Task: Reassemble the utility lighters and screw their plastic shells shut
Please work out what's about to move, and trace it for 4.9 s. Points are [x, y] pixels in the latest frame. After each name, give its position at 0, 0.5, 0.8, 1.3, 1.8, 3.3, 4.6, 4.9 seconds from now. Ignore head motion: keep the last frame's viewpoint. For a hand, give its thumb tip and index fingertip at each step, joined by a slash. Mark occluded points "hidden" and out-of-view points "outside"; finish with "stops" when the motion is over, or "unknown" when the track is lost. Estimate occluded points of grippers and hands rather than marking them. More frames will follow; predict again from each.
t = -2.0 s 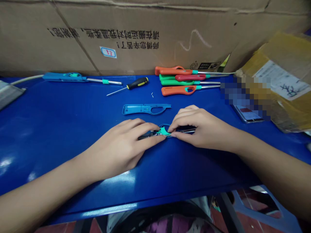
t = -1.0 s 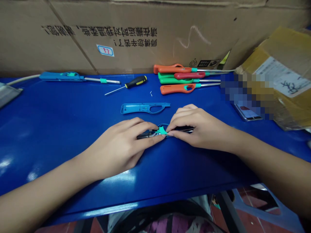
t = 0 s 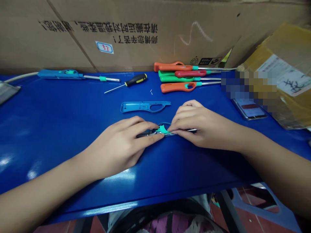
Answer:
left hand: [148, 140]/[164, 136] [145, 141]/[164, 137] [145, 142]/[164, 137] [144, 142]/[165, 137] [144, 142]/[167, 137] [144, 141]/[166, 136] [151, 139]/[162, 133] [138, 115]/[137, 105]
right hand: [174, 131]/[170, 137] [173, 132]/[170, 137] [174, 135]/[172, 138] [173, 135]/[173, 140] [172, 134]/[172, 139] [171, 133]/[172, 137] [183, 119]/[187, 122] [180, 134]/[186, 129]

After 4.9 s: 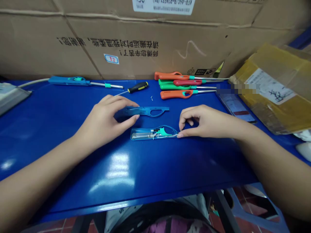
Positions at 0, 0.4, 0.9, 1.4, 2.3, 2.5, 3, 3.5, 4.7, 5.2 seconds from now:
blue plastic lighter shell half: [143, 111] [142, 112] [141, 112] [152, 119] [154, 126] stops
left hand: [140, 118]/[139, 110] [140, 118]/[138, 108] [135, 115]/[134, 112] [137, 120]/[143, 118] [148, 134]/[151, 124] [149, 136]/[151, 125] [147, 136]/[149, 126] [147, 135]/[149, 126] [149, 135]/[151, 124] [149, 136]/[151, 128]
right hand: [177, 137]/[182, 132] [176, 136]/[181, 132] [173, 131]/[178, 127] [171, 113]/[174, 121] [172, 130]/[167, 120] [171, 129]/[171, 122] [171, 131]/[170, 124] [180, 125]/[178, 128] [170, 128]/[166, 123] [169, 130]/[166, 126]

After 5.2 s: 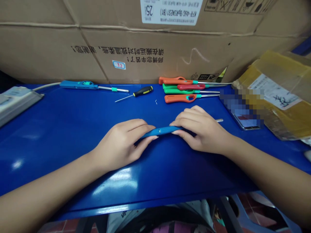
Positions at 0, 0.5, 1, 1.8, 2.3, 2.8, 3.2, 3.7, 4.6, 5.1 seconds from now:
blue utility lighter body with teal trigger: [164, 131] [166, 126] [166, 124] [169, 128] [169, 138] [166, 134] [168, 124] [166, 131] [173, 132] [173, 142]
blue plastic lighter shell half: [159, 130] [161, 124] [161, 123] [162, 128] [163, 139] [160, 134] [162, 124] [161, 131] [168, 133] [168, 143]
left hand: [155, 139]/[157, 131] [153, 133]/[154, 123] [151, 130]/[152, 122] [154, 125]/[156, 123] [158, 147]/[166, 136] [158, 142]/[162, 132] [151, 131]/[153, 122] [159, 139]/[160, 130] [159, 140]/[163, 130] [163, 150]/[168, 139]
right hand: [174, 134]/[171, 130] [176, 128]/[177, 125] [179, 126]/[182, 124] [176, 134]/[166, 121] [173, 144]/[164, 132] [174, 137]/[169, 131] [181, 125]/[182, 123] [173, 133]/[169, 129] [172, 136]/[170, 132] [170, 148]/[172, 142]

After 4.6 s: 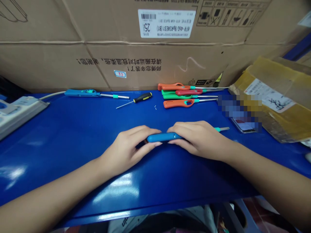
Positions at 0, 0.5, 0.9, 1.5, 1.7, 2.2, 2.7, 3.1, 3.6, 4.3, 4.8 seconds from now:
blue utility lighter body with teal trigger: [172, 137] [172, 146] [170, 130] [169, 130] [169, 131] [169, 133] [170, 131] [170, 132] stops
blue plastic lighter shell half: [166, 138] [166, 148] [163, 128] [163, 128] [162, 130] [164, 133] stops
tiny silver screw: [155, 109] [155, 109] [155, 109] [155, 109] [155, 109] [155, 109] [155, 109] [155, 109] [154, 109] [141, 119] [145, 125]
left hand: [157, 145]/[161, 135] [162, 154]/[167, 144] [153, 135]/[155, 131] [153, 134]/[153, 131] [155, 125]/[154, 121] [156, 126]/[159, 128] [152, 134]/[155, 127] [152, 139]/[153, 132] [151, 141]/[152, 133] [140, 120]/[143, 126] [143, 125]/[146, 130]
right hand: [171, 141]/[169, 137] [168, 152]/[171, 146] [175, 136]/[177, 136] [178, 133]/[179, 133] [171, 143]/[164, 122] [170, 139]/[163, 126] [168, 141]/[162, 126] [157, 115]/[159, 111] [156, 109]/[156, 109] [139, 111]/[139, 113] [134, 101]/[134, 97]

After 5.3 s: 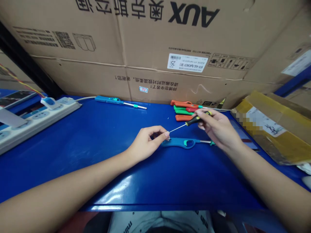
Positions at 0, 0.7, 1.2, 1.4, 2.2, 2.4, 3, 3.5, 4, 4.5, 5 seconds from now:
black and yellow screwdriver: [191, 121] [202, 127] [201, 128] [201, 128] [201, 128] [202, 128] [208, 130] [210, 130] [210, 131] [211, 130] [210, 123]
tiny silver screw: [169, 133] [175, 144] [175, 144] [175, 145] [175, 145] [175, 145] [174, 146] [175, 147] [175, 148] [178, 144] [175, 138]
left hand: [170, 133]/[169, 140] [175, 145]/[178, 147] [177, 145]/[179, 149] [177, 146]/[179, 149] [176, 147]/[178, 149] [176, 147]/[179, 148] [176, 149]/[178, 149] [176, 149]/[179, 150] [176, 150]/[179, 151] [178, 152]/[181, 145] [172, 149]/[172, 141]
right hand: [196, 112]/[194, 113] [208, 113]/[207, 120] [207, 115]/[207, 122] [207, 115]/[207, 122] [209, 117]/[207, 122] [212, 118]/[210, 122] [215, 119]/[214, 122] [218, 122]/[214, 122] [218, 122]/[213, 123] [218, 120]/[215, 121] [215, 118]/[213, 115]

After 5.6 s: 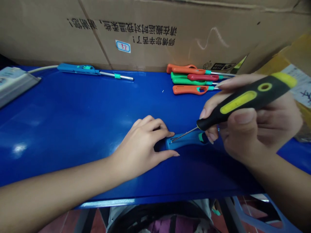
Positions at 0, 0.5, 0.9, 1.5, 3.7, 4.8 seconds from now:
blue utility lighter body with teal trigger: [193, 138] [192, 139] [192, 139] [186, 140] [194, 141] [194, 140]
black and yellow screwdriver: [226, 111] [220, 115] [219, 116] [191, 111] hidden [207, 119]
right hand: [236, 105]/[224, 86] [224, 122]/[218, 94] [219, 121]/[211, 95] [167, 132]/[175, 82] unknown

